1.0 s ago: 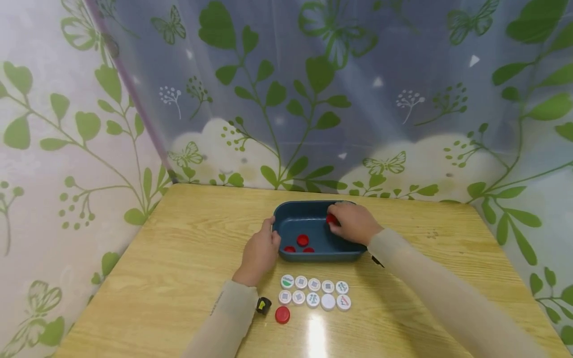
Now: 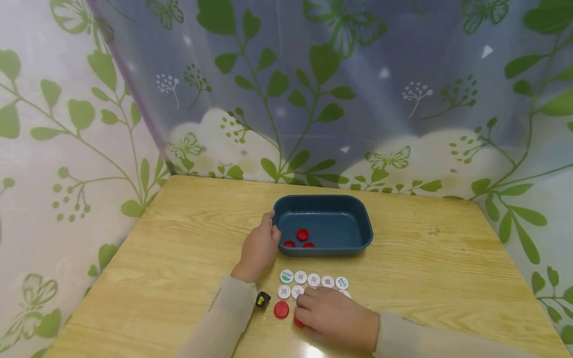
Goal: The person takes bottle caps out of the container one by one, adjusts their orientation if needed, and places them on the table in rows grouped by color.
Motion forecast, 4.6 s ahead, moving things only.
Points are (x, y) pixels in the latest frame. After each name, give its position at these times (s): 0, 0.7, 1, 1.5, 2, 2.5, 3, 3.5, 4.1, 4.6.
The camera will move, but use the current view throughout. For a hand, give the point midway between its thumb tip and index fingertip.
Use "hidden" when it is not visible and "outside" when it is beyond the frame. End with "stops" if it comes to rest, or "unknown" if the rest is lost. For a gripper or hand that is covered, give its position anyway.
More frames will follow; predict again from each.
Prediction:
red bottle cap: (299, 321) (295, 310) stops
red bottle cap: (303, 235) (303, 235) (303, 235) (303, 235) (303, 236) (305, 234) (307, 233) (309, 231) (320, 262) (321, 333)
right hand: (298, 317) (301, 311) (308, 263) (304, 231) (300, 236) (301, 238) (302, 236) (306, 232) (315, 262) (318, 330)

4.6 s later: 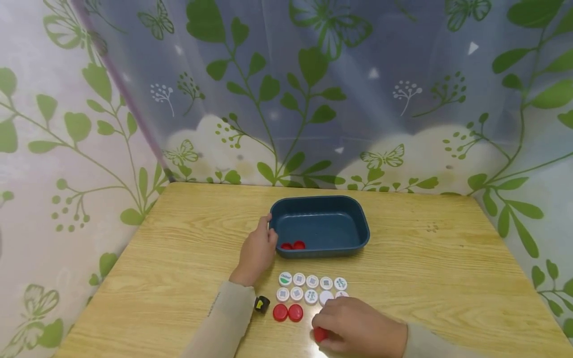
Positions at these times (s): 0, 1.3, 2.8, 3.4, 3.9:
red bottle cap: (320, 334) (309, 314) stops
red bottle cap: (299, 245) (299, 245) (294, 246) (295, 245) (309, 228)
right hand: (316, 331) (311, 321) (296, 242) (297, 247) (304, 229)

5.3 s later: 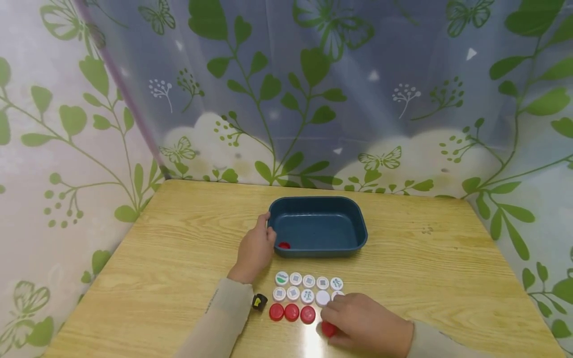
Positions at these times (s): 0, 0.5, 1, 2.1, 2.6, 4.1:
red bottle cap: (329, 328) (328, 328) (325, 323) (322, 315) stops
right hand: (327, 326) (326, 325) (326, 330) (323, 319) (317, 248) (290, 245)

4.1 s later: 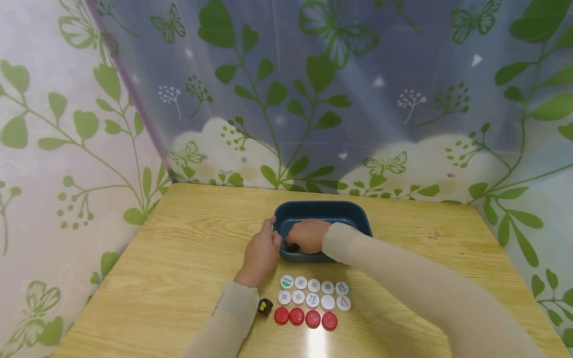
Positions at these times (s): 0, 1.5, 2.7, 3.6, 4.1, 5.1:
red bottle cap: hidden (316, 241) (315, 240) (349, 316) (352, 330) (347, 322)
right hand: (295, 248) (317, 242) (317, 244) (345, 312) (348, 326) (349, 312)

